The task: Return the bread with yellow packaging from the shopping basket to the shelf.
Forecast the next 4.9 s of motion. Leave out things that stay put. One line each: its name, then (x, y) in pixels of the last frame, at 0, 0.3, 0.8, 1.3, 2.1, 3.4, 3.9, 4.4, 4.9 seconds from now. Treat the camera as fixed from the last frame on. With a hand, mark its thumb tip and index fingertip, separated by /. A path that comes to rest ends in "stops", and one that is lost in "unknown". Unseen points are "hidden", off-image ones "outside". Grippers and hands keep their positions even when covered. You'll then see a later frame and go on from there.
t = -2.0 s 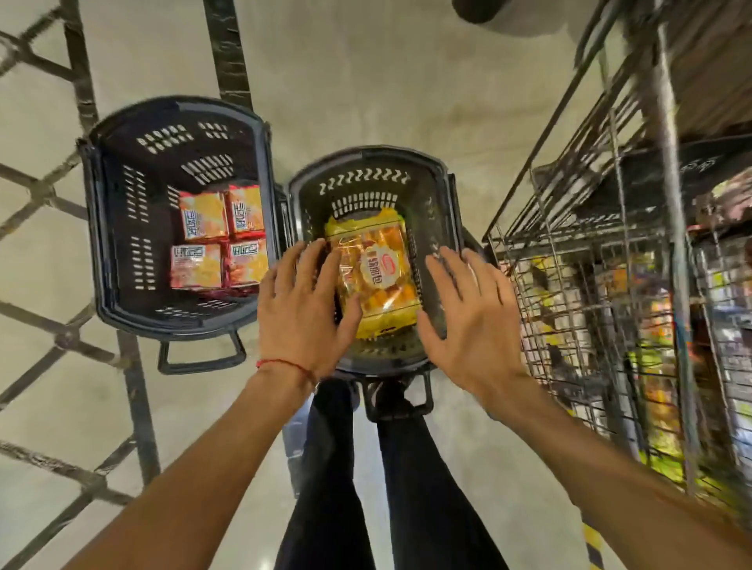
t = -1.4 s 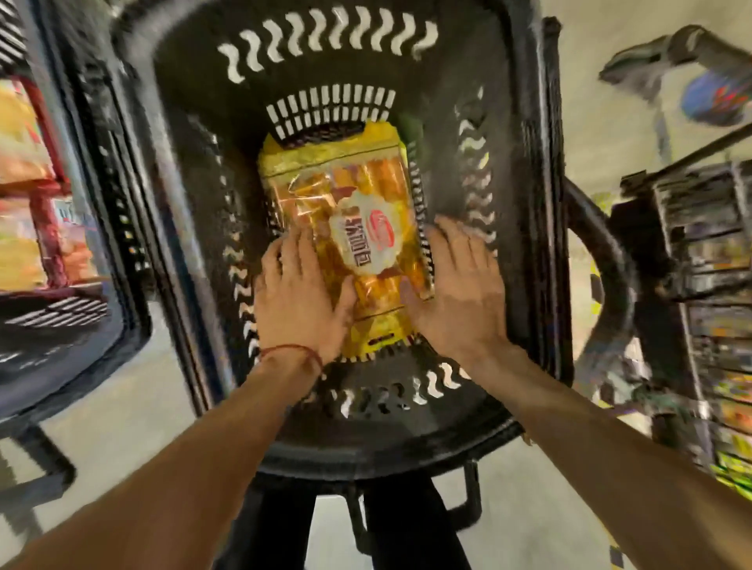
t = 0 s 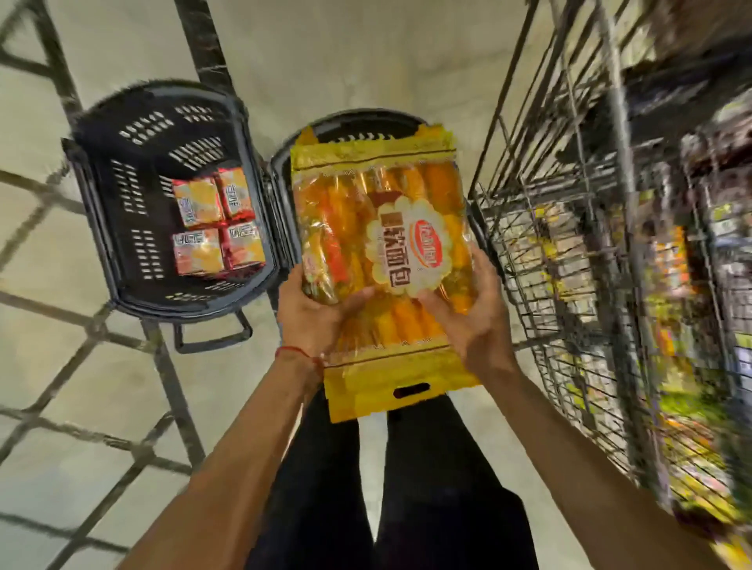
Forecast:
yellow bag of soft bread rolls: (385, 268) (415, 367) outside outside outside outside outside outside outside
left hand: (373, 295)/(335, 263) (399, 397)/(348, 339) outside outside outside outside outside outside outside
right hand: (418, 295)/(458, 250) (451, 417)/(514, 350) outside outside outside outside outside outside outside

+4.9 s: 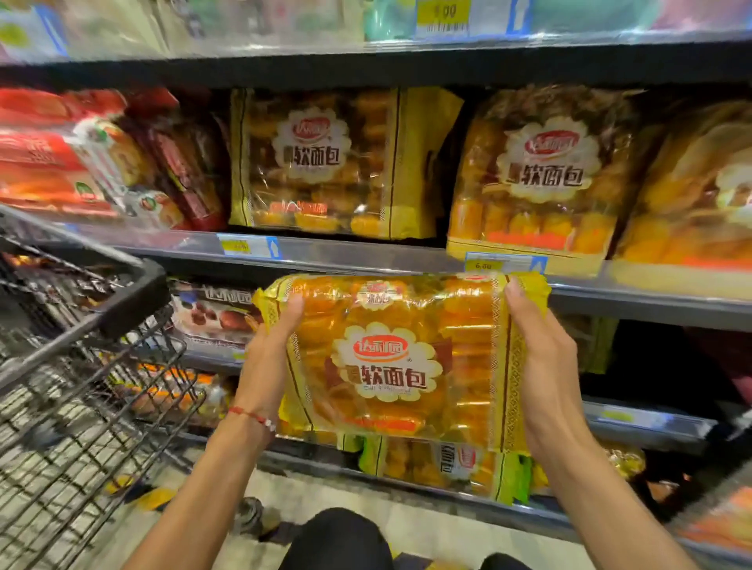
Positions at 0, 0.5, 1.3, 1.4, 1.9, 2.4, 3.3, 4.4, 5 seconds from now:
yellow bag of soft bread rolls: (399, 358) (386, 283) (305, 147) (297, 148) (306, 180) (327, 188) (333, 186) (310, 205) (310, 205)
left hand: (293, 289)/(302, 291) (248, 203)/(211, 212) (116, 40)/(123, 107) (118, 38)/(123, 101) (211, 132)/(158, 143) (271, 170)/(190, 140) (289, 204)/(214, 175) (371, 348)/(354, 293) unknown
right hand: (512, 282)/(486, 291) (539, 202)/(524, 203) (413, 78)/(421, 62) (394, 85)/(400, 74) (344, 154)/(415, 119) (381, 176)/(421, 180) (379, 199)/(429, 180) (428, 338)/(439, 286) unknown

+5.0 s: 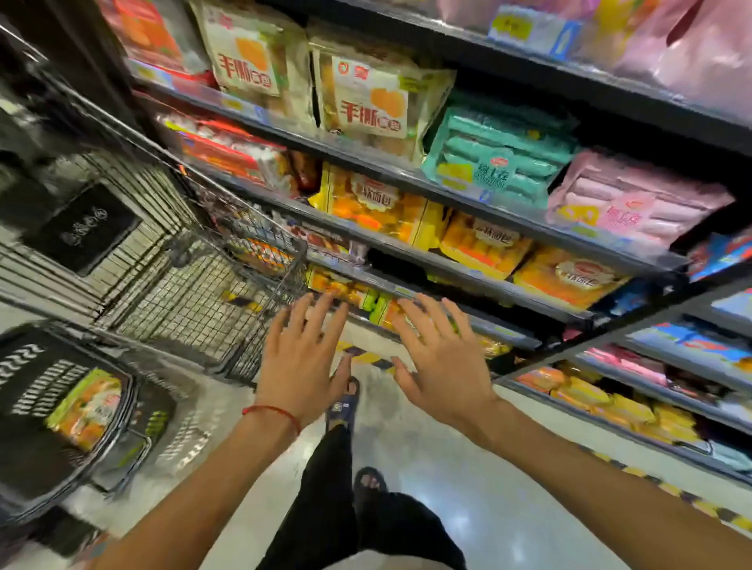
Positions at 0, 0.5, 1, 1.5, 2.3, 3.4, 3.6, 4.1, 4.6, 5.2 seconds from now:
green-edged bag of soft bread rolls: (86, 409) (86, 409) (86, 409) (86, 409) (86, 409) (94, 412) (84, 412) (35, 411) outside outside
left hand: (349, 352)/(337, 305) (146, 527)/(108, 461) outside outside outside (98, 420)/(65, 438) (81, 419)/(64, 434) (16, 424)/(15, 429) outside outside
right hand: (395, 355)/(398, 311) (206, 494)/(209, 413) outside outside (20, 404)/(23, 380) (103, 409)/(117, 378) (96, 404)/(115, 373) (57, 401)/(70, 373) outside/(10, 370) outside

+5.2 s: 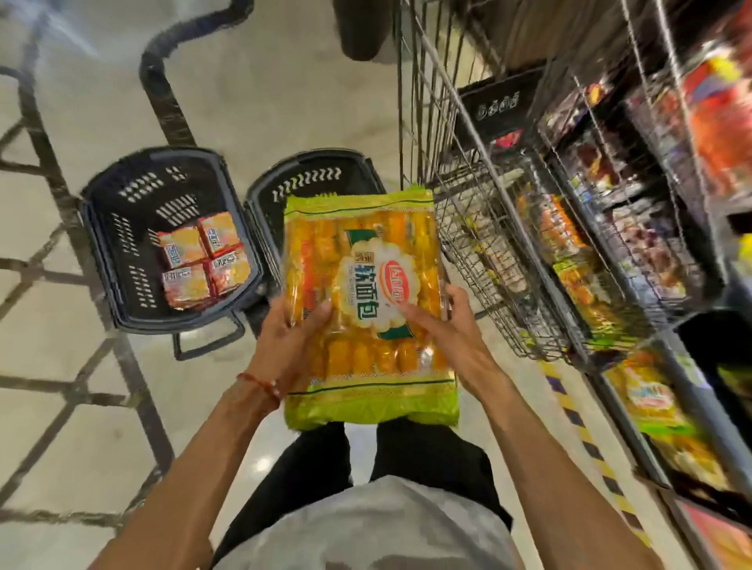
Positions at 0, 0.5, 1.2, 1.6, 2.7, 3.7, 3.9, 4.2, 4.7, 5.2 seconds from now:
green-edged bag of soft bread rolls: (369, 308) (556, 491) outside outside outside (718, 484) (704, 471) (721, 480) (750, 502) outside
left hand: (332, 305)/(327, 289) (545, 517)/(511, 447) outside outside outside (746, 462)/(710, 423) (711, 441)/(706, 426) (741, 461)/(725, 442) outside/(739, 427) outside/(742, 435)
right hand: (399, 307)/(427, 284) (635, 558)/(651, 505) outside outside outside outside outside outside outside outside

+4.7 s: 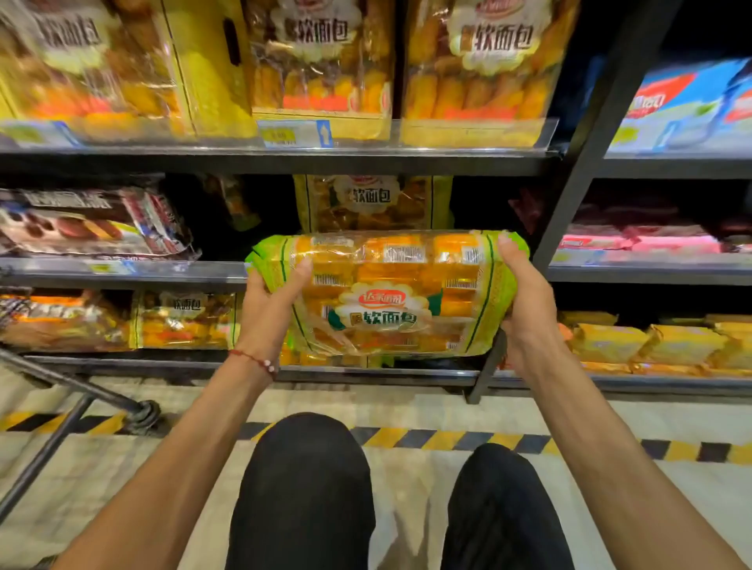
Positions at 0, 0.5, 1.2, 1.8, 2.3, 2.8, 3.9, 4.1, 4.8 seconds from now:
green-edged bag of soft bread rolls: (388, 296) (392, 288) (379, 219) (374, 218) (372, 220) (371, 220) (372, 221) (373, 222) (364, 217)
left hand: (307, 250)/(273, 252) (303, 250)/(287, 254) (295, 206)/(278, 204) (340, 231)/(281, 200) (348, 237)/(305, 214) (342, 227)/(291, 213) (347, 247)/(330, 222) (348, 248)/(332, 229) (262, 284)/(253, 226)
right hand: (496, 235)/(475, 252) (472, 251)/(491, 242) (462, 205)/(486, 181) (414, 207)/(469, 188) (402, 221)/(455, 215) (418, 220)/(447, 232) (401, 245)/(427, 221) (403, 250)/(427, 217) (361, 266)/(377, 226)

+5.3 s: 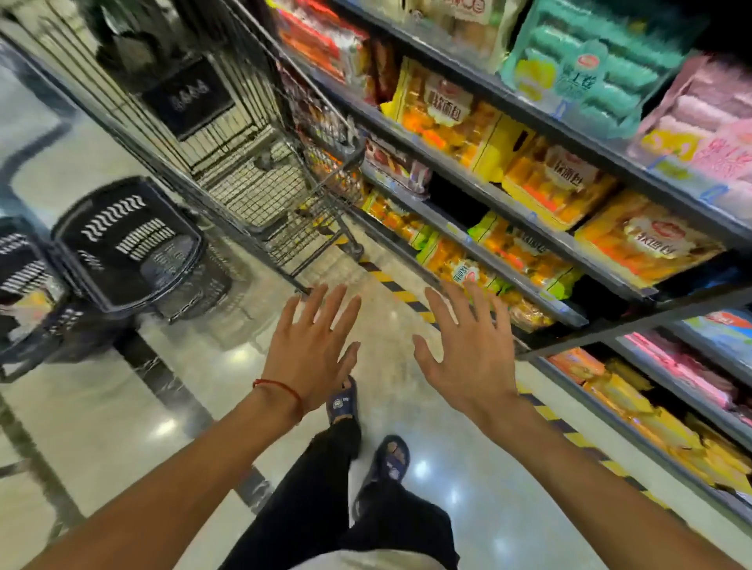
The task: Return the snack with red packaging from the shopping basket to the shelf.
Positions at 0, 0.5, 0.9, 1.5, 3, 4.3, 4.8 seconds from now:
red biscuit snack pack: hidden (27, 332) (27, 332) (27, 332) (27, 332) (32, 328) outside
red biscuit snack pack: hidden hidden (67, 307) (67, 307) (67, 307) (51, 293) (28, 288)
left hand: (355, 344)/(349, 299) (119, 391)/(104, 349) outside outside (3, 328)/(3, 321) (43, 334)/(34, 331) outside
right hand: (417, 330)/(435, 290) (160, 364)/(168, 310) outside outside (70, 315)/(69, 296) (51, 293)/(59, 284) (24, 289)/(40, 279)

